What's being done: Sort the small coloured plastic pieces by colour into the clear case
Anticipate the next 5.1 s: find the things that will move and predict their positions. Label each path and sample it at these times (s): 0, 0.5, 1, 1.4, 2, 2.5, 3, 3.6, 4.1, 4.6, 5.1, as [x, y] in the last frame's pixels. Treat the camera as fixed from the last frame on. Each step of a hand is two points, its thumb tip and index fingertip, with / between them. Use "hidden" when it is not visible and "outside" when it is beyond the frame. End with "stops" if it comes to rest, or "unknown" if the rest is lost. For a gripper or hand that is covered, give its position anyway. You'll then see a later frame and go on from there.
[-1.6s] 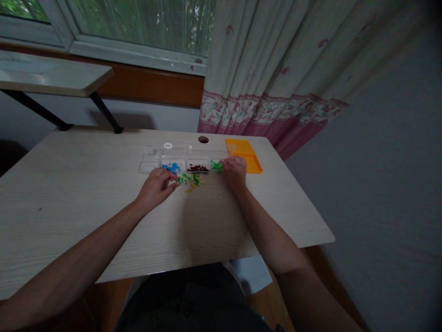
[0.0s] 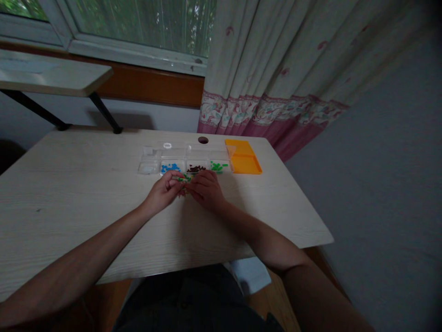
small green plastic piece: [185, 183] [188, 182] [219, 164] hidden hidden hidden hidden hidden hidden hidden hidden
small green plastic piece: hidden hidden hidden [176, 182] [176, 182] [180, 181] [182, 179] [194, 179] [220, 164] hidden hidden
left hand: [185, 183]/[182, 179] [183, 184]/[184, 179] [185, 192]/[185, 182] [176, 181]/[178, 178] [179, 185]/[175, 180] [180, 183]/[179, 182] [182, 178]/[181, 182] [181, 180]/[181, 184] [182, 185]/[181, 181] [182, 184]/[180, 184] [183, 180]/[182, 185]
right hand: [187, 190]/[183, 188] [192, 185]/[188, 185] [222, 161]/[220, 161] [222, 161]/[221, 160] [221, 161]/[219, 162] [219, 163]/[217, 163] [198, 178]/[195, 175] [195, 180]/[193, 180] [223, 162]/[222, 163] [223, 163]/[221, 164] [202, 174]/[200, 172]

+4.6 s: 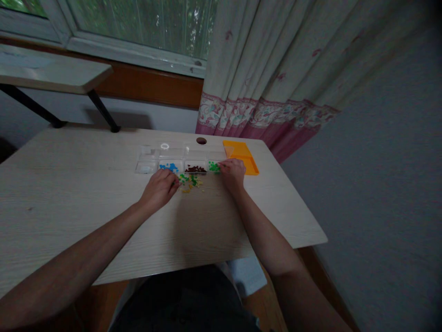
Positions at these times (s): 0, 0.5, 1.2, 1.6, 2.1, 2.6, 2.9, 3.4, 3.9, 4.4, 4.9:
small green plastic piece: [179, 180] [181, 179] [188, 180] [219, 165] hidden hidden hidden hidden hidden hidden hidden
right hand: [220, 163]/[219, 165] [200, 174]/[198, 172] [191, 183]/[188, 182] [220, 163]/[220, 165] [219, 163]/[217, 166] [216, 163]/[215, 166] [214, 164]/[214, 167] [212, 165]/[211, 168] [204, 170]/[204, 172] [186, 185]/[184, 182] [186, 184]/[184, 183]

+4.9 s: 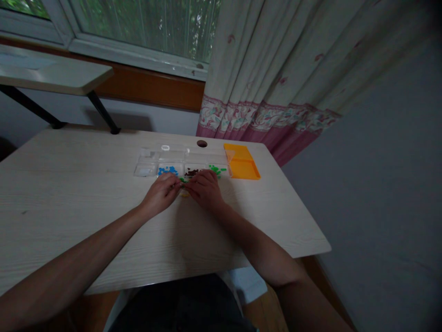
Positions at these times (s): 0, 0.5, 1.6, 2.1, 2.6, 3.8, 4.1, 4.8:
small green plastic piece: [182, 184] [193, 179] [220, 168] hidden hidden hidden hidden hidden
small green plastic piece: hidden hidden [176, 183] [176, 183] [177, 183] [182, 185] [217, 167] hidden
left hand: [181, 185]/[180, 189] [173, 179]/[177, 180] [169, 182]/[168, 185] [175, 188]/[172, 187] [177, 185]/[175, 186] [180, 182]/[180, 188] [172, 177]/[174, 179] [177, 186]/[177, 179]
right hand: [185, 188]/[183, 187] [195, 180]/[193, 180] [221, 167]/[219, 168] [219, 167]/[218, 169] [208, 171]/[207, 172] [187, 189]/[184, 187] [218, 167]/[216, 167] [214, 169]/[213, 170]

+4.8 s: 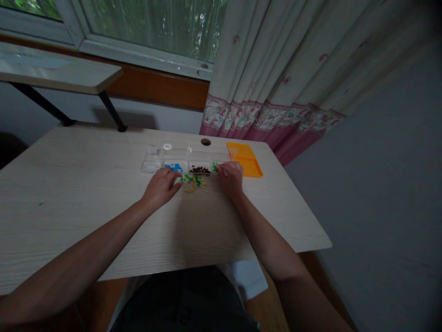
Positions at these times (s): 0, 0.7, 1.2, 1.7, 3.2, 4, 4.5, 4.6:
small green plastic piece: [182, 180] [182, 179] [182, 178] [184, 182] [190, 182] [223, 164] hidden hidden
left hand: [182, 183]/[182, 176] [181, 183]/[181, 181] [180, 180]/[181, 179] [184, 188]/[183, 184] [185, 180]/[185, 186] [176, 181]/[174, 184] stops
right hand: [217, 167]/[217, 168] [216, 167]/[216, 169] [215, 168]/[214, 169] [204, 175]/[203, 176] [194, 184]/[191, 184] [225, 163]/[222, 162] [212, 169]/[209, 169] [212, 169]/[209, 169]

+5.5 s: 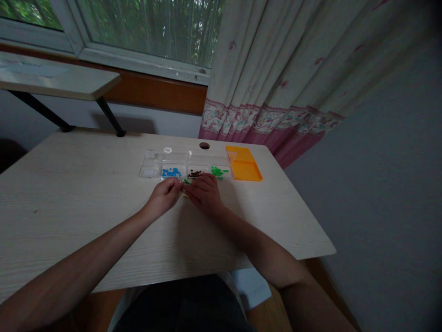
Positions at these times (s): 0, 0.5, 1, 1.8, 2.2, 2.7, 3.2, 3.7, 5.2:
small green plastic piece: [183, 185] [184, 186] [218, 170] hidden hidden hidden hidden hidden hidden
left hand: [182, 182]/[180, 191] [184, 184]/[179, 195] [179, 185]/[181, 186] [179, 187]/[183, 182] [178, 189]/[182, 183] [181, 190]/[184, 186] [182, 192]/[183, 190] [181, 185]/[179, 190] [181, 186]/[182, 194]
right hand: [186, 193]/[181, 189] [186, 194]/[183, 194] [218, 169]/[216, 170] [218, 169]/[217, 169] [215, 171]/[214, 172] [215, 170]/[214, 172] [214, 170]/[213, 171] [208, 175]/[206, 175] [191, 195]/[185, 194]

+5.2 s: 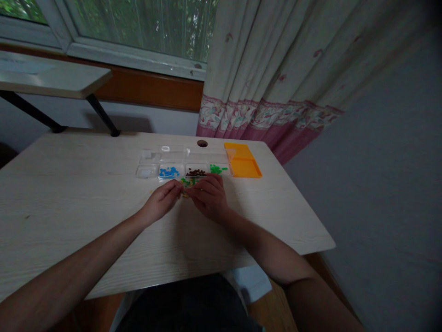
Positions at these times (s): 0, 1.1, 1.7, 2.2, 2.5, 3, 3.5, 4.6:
small green plastic piece: hidden hidden [190, 184] [185, 184] [184, 185] [183, 182] [182, 184] [218, 165]
left hand: [180, 185]/[181, 193] [180, 188]/[186, 181] [181, 190]/[188, 184] [181, 189]/[185, 185] [182, 189]/[182, 187] [182, 180]/[180, 185] [182, 181]/[179, 189] [178, 183]/[181, 186]
right hand: [189, 194]/[184, 193] [215, 167]/[214, 168] [214, 167]/[213, 169] [214, 167]/[213, 169] [214, 166]/[213, 168] [186, 190]/[183, 185] [185, 190]/[182, 188] [219, 165]/[217, 165]

